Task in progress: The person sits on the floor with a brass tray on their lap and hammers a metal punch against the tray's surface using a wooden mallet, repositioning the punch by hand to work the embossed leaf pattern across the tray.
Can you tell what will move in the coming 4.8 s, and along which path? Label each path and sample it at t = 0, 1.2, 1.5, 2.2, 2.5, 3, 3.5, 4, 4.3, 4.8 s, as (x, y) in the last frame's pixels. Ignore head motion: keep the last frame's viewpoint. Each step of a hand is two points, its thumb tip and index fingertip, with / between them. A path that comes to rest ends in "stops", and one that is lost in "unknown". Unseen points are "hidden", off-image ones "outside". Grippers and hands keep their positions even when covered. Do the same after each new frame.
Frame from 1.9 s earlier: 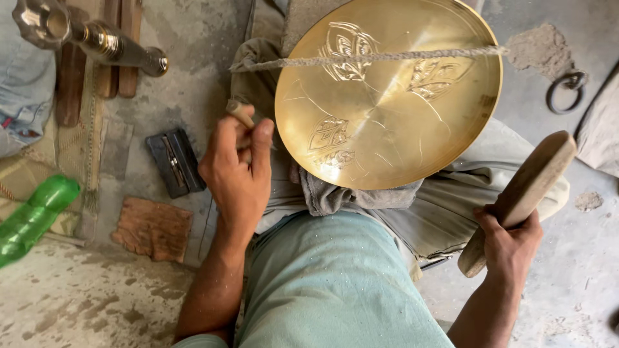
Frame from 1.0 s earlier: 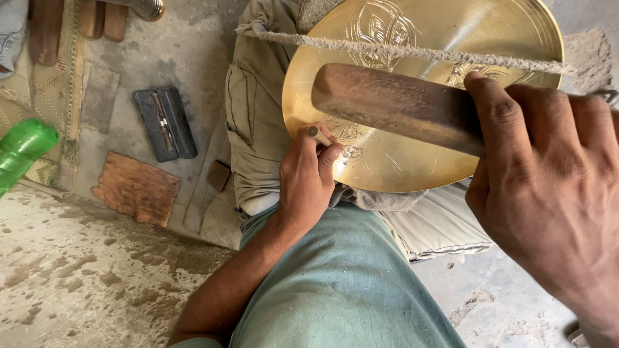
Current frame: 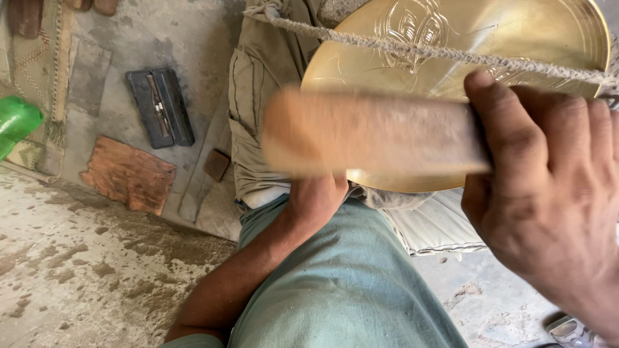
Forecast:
wooden mallet bar: (450, 135) (436, 137) (435, 117) (448, 121) (442, 139) (426, 145) (436, 135) (438, 132) (471, 139) (470, 139)
right hand: (492, 138)/(467, 83) (473, 125)/(448, 71) (481, 137)/(452, 82) (496, 160)/(500, 81) (472, 138)/(449, 81) (467, 139)/(447, 75) (499, 154)/(490, 85) (459, 127)/(439, 73) (470, 145)/(459, 89) (471, 137)/(458, 77)

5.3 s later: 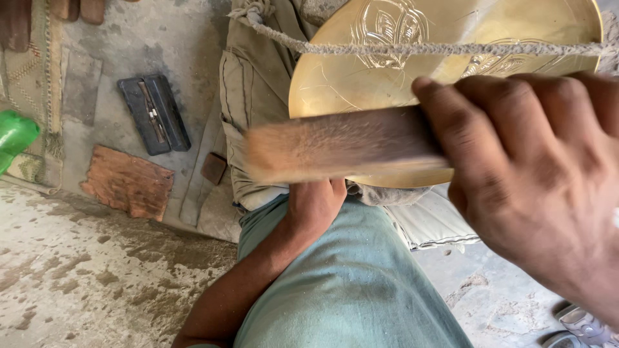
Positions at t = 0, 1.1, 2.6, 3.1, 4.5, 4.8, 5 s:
wooden mallet bar: (421, 135) (422, 154) (509, 194) (483, 214) (505, 176) (498, 165) (493, 168)
left hand: (342, 155)/(332, 146) (339, 157)/(329, 155) (378, 150)/(371, 137) (403, 155)/(425, 153) (368, 147)/(360, 136) (363, 154)/(362, 145) (377, 152)/(372, 141)
right hand: (467, 128)/(446, 81) (441, 138)/(429, 89) (517, 189)/(529, 175) (476, 231)/(499, 219) (511, 184)/(520, 139) (521, 196)/(524, 146) (515, 190)/(525, 153)

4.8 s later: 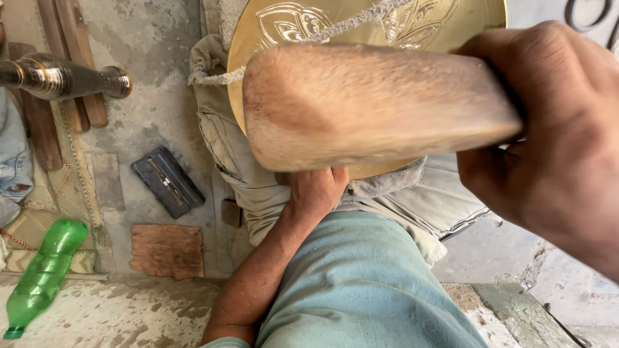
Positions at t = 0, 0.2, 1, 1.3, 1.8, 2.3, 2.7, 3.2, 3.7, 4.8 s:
wooden mallet bar: (450, 104) (455, 111) (519, 195) (460, 182) (500, 151) (439, 124) (449, 124) (442, 169) (493, 83) (460, 197)
metal punch: hidden hidden (397, 148) (394, 146) (383, 135) (381, 139) (380, 142) (378, 146) (395, 107) (413, 150)
left hand: (344, 149)/(339, 141) (353, 142)/(343, 133) (380, 143)/(411, 138) (383, 140)/(404, 137) (361, 136)/(395, 125) (338, 142)/(330, 136) (341, 142)/(333, 132) (371, 147)/(389, 139) (393, 126)/(411, 89) (401, 142)/(429, 147)
right hand: (492, 127)/(461, 75) (490, 124)/(476, 82) (466, 201)/(486, 195) (448, 197)/(471, 186) (469, 165)/(492, 152) (471, 138)/(474, 96) (482, 137)/(483, 101) (447, 180)/(469, 171) (461, 110)/(503, 101) (458, 213)/(491, 194)

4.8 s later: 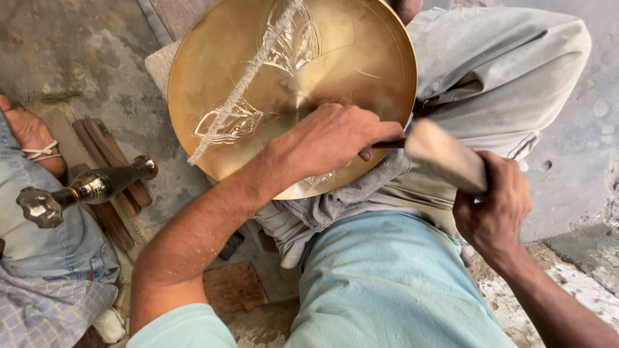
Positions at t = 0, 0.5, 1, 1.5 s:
wooden mallet bar: (459, 166) (464, 123) (451, 101) (354, 150)
metal punch: (381, 144) (376, 135) (331, 138) hidden
left hand: (366, 141)/(395, 135) (355, 137)/(386, 124) (342, 145)/(334, 132) (323, 162)/(323, 169)
right hand: (464, 182)/(490, 153) (476, 141)/(488, 117) (460, 122)/(463, 82) (421, 143)/(382, 90)

